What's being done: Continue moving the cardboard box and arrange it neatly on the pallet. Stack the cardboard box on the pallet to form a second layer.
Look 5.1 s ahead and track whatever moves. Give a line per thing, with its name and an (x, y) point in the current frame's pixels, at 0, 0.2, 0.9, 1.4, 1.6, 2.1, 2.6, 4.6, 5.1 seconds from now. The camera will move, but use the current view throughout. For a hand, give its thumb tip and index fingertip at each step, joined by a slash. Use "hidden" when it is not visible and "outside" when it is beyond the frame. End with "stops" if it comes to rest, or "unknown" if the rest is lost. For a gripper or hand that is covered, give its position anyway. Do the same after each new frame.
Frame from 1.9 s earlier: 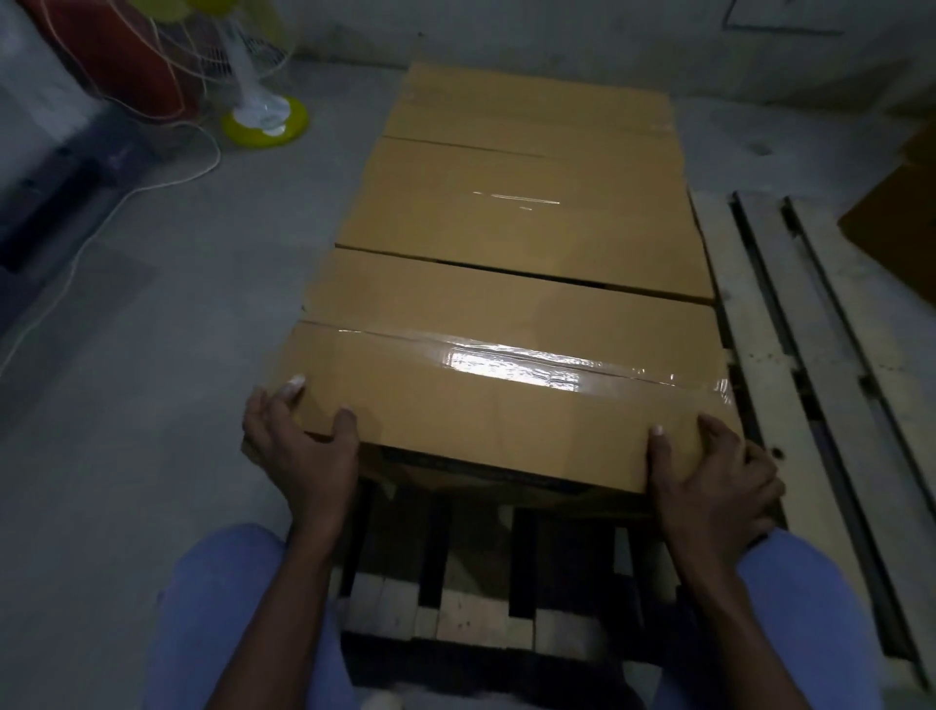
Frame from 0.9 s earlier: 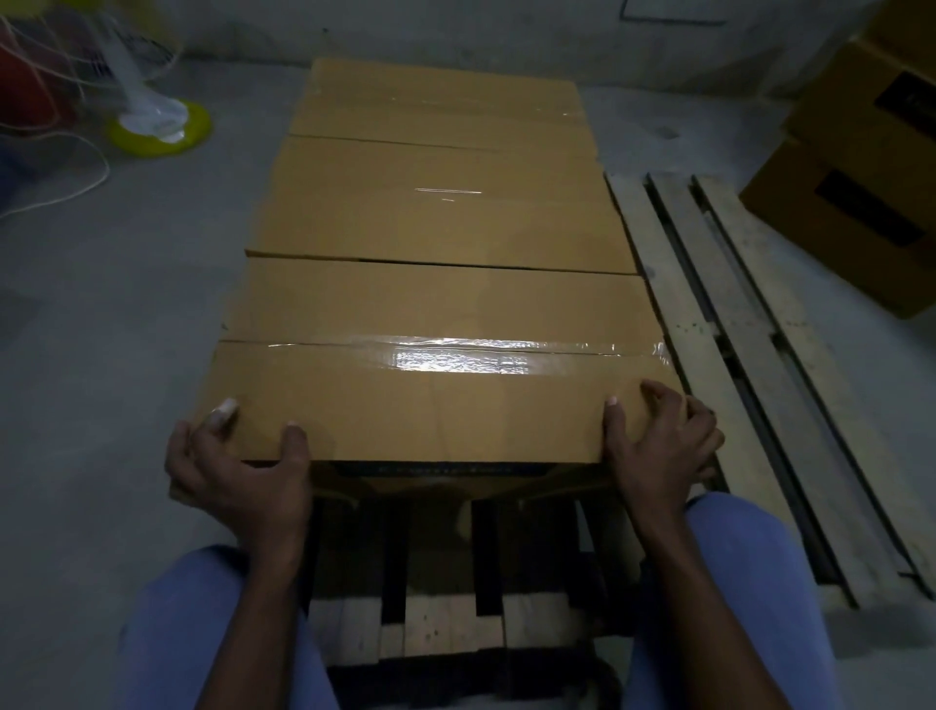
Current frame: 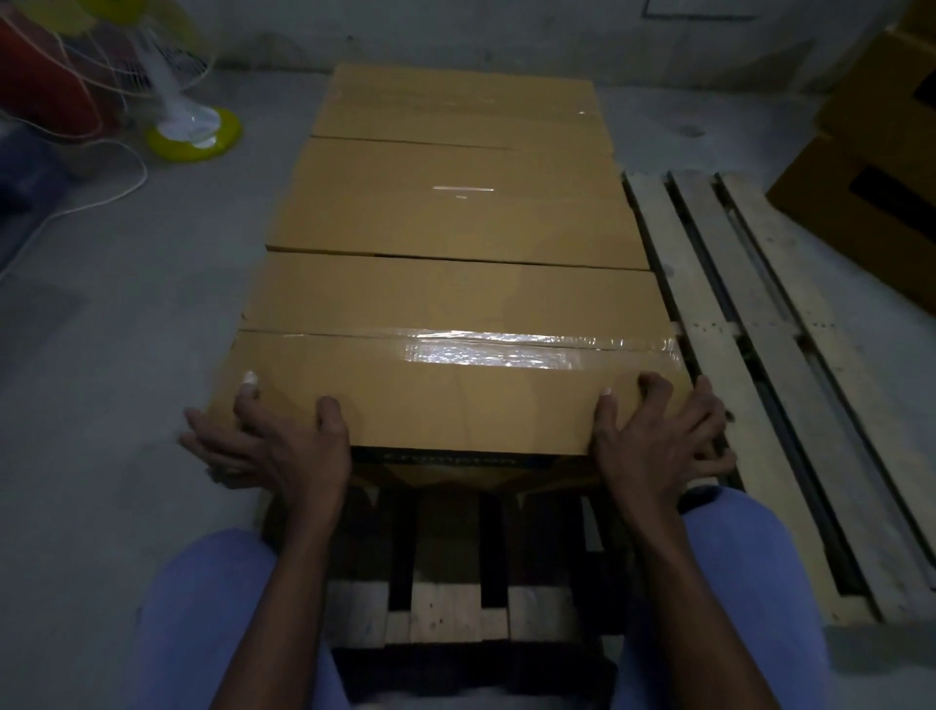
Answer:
taped brown cardboard box: (461, 359) (463, 355) (484, 369) stops
left hand: (330, 407)/(261, 388) (363, 401)/(288, 356) unknown
right hand: (612, 397)/(650, 385) (598, 414)/(636, 389) unknown

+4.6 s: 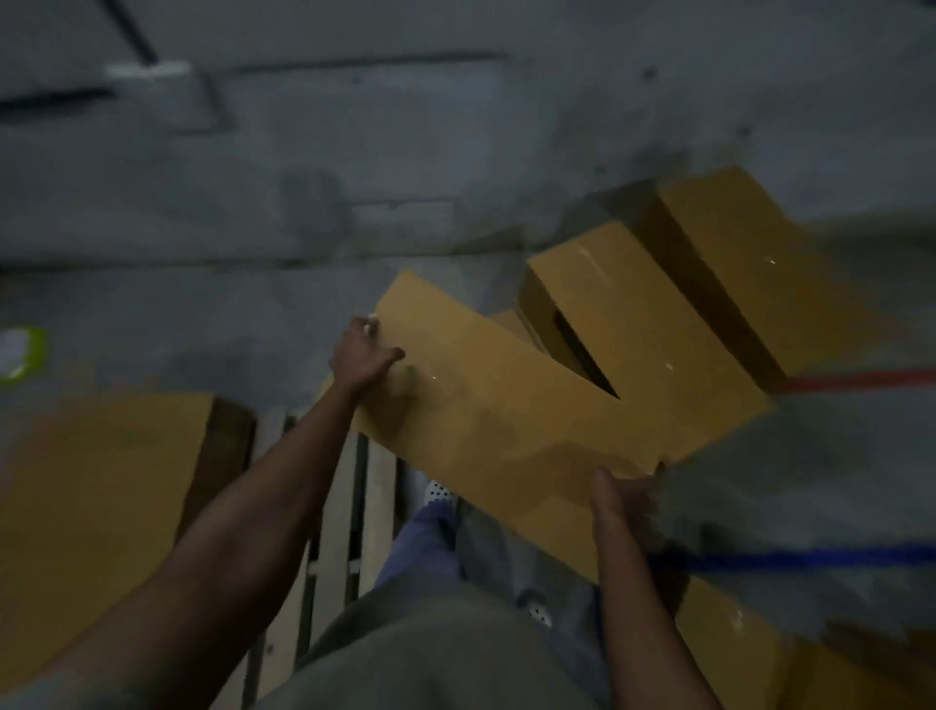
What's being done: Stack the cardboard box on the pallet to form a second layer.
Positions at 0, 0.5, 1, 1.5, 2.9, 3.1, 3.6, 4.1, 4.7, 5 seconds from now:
taped brown cardboard box: (497, 417) (384, 557) (339, 531) (347, 451) (338, 434) (341, 433) (335, 453) (330, 456) (332, 446) (333, 442)
left hand: (404, 349)/(376, 328) (237, 618)/(197, 596) (165, 559)/(137, 544) (241, 446)/(223, 437) (279, 472)/(253, 477) (293, 469)/(268, 481) (284, 471)/(260, 487) (276, 473)/(256, 490) (278, 469)/(260, 482) (281, 466)/(263, 477)

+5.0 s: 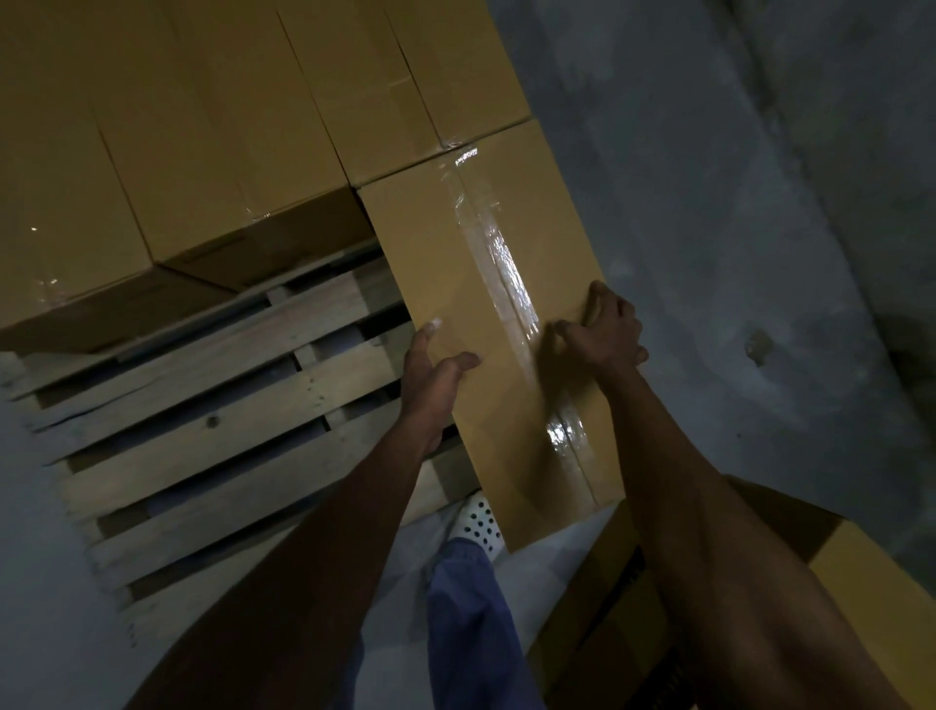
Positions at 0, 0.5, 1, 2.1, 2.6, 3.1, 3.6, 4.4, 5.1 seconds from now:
taped brown cardboard box: (507, 325) (517, 326) (542, 322) stops
taped brown cardboard box: outside outside outside outside outside outside outside (323, 428) (336, 420)
left hand: (476, 351)/(437, 317) (477, 388)/(438, 341) outside/(564, 608) outside outside outside outside (287, 550)/(253, 502) (324, 640)/(285, 606)
right hand: (557, 320)/(599, 283) (560, 404)/(606, 368) outside outside outside outside outside (398, 477)/(433, 442) (428, 568)/(494, 531)

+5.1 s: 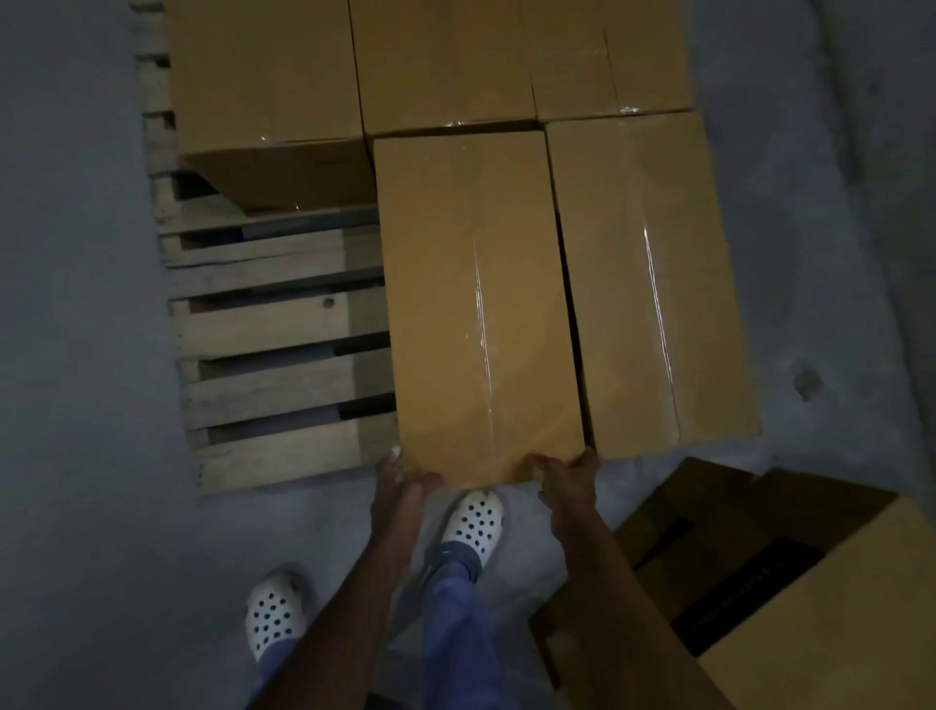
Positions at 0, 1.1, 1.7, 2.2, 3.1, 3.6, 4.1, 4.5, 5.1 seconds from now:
taped brown cardboard box: (654, 278) (654, 278) (654, 278) (654, 278) (654, 278) (635, 288) (627, 290) (624, 290) (620, 295)
taped brown cardboard box: (478, 305) (476, 300) (475, 298) (467, 297) (455, 310) (427, 328) (417, 332) (415, 334) (419, 342)
left hand: (438, 476)/(396, 449) (448, 466)/(398, 441) (483, 501)/(460, 425) (486, 505)/(472, 431) (559, 464)/(558, 386) (621, 365)/(598, 295) (616, 391)/(593, 314) (635, 425)/(602, 324) (630, 443)/(617, 336)
right hand: (524, 453)/(577, 448) (537, 455)/(587, 443) (511, 461)/(571, 444) (524, 461)/(567, 429) (626, 443)/(649, 437) (699, 361)/(753, 374) (701, 359)/(751, 357) (673, 201)/(714, 196) (667, 206)/(712, 192)

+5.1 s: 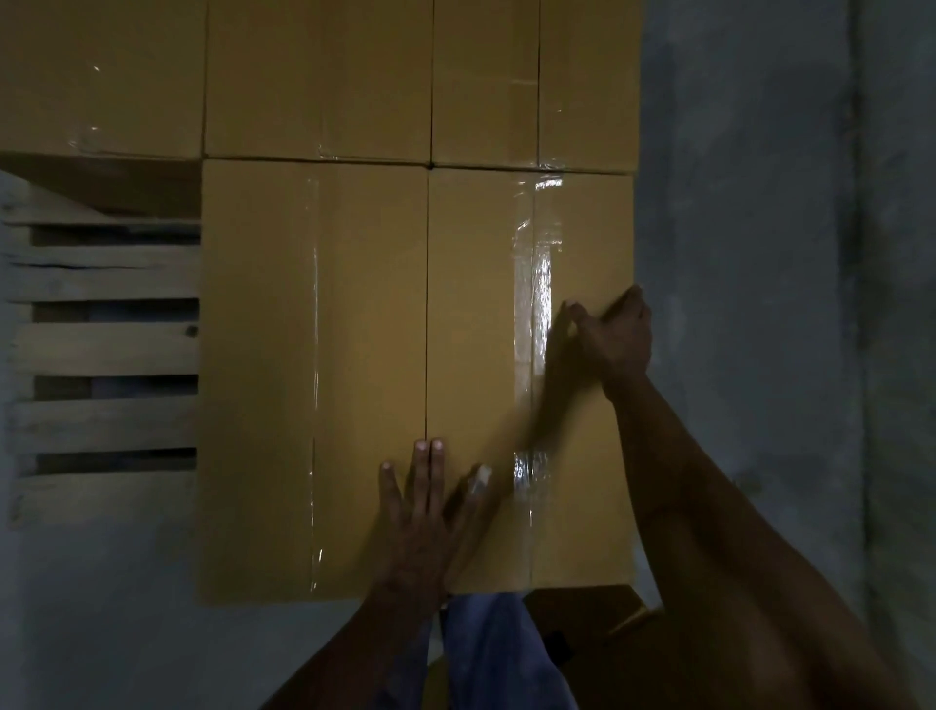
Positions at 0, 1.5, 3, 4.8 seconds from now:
taped brown cardboard box: (531, 373) (474, 437) stops
taped brown cardboard box: (314, 378) (216, 434) stops
left hand: (463, 590)/(472, 458) outside unknown
right hand: (572, 300)/(638, 287) outside unknown

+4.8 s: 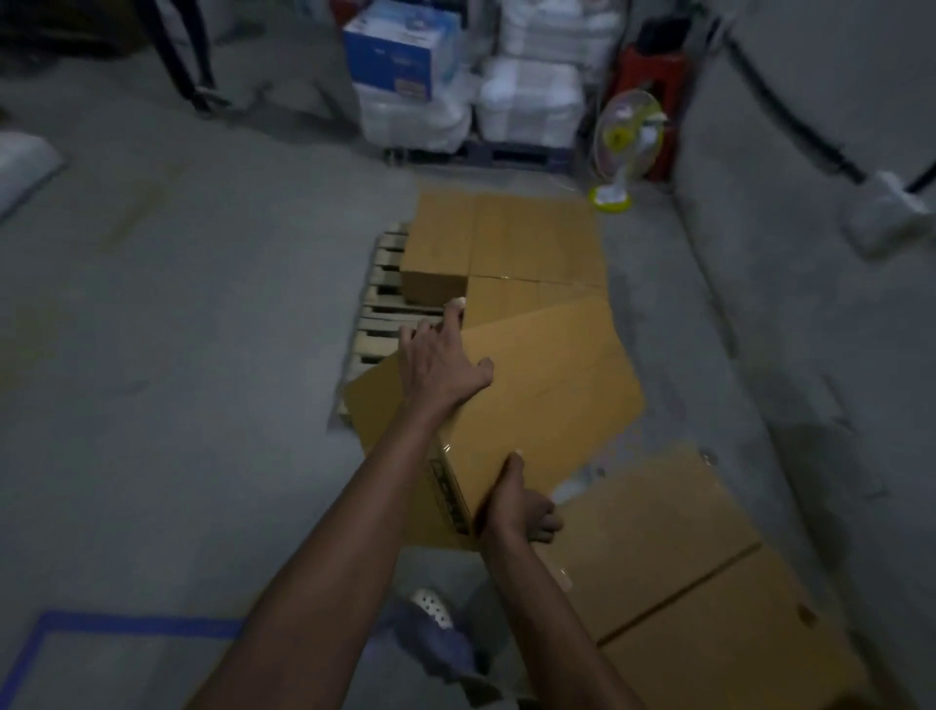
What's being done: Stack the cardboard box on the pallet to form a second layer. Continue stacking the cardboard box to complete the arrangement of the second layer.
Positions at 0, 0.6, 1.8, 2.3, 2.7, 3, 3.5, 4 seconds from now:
taped brown cardboard box: (505, 410) (338, 390) (413, 355) (419, 340) (423, 329) stops
left hand: (493, 355)/(459, 298) (266, 348)/(226, 323) (362, 397)/(343, 388) (371, 395)/(358, 384) (382, 389)/(368, 376) (388, 370)/(382, 359) (410, 351)/(420, 353) (506, 451)/(514, 454)
right hand: (517, 459)/(532, 507) (350, 366)/(397, 390) (411, 407)/(433, 426) (419, 391)/(425, 398) (425, 382)/(434, 389) (427, 393)/(437, 397) (465, 408)/(481, 417) (538, 560)/(550, 566)

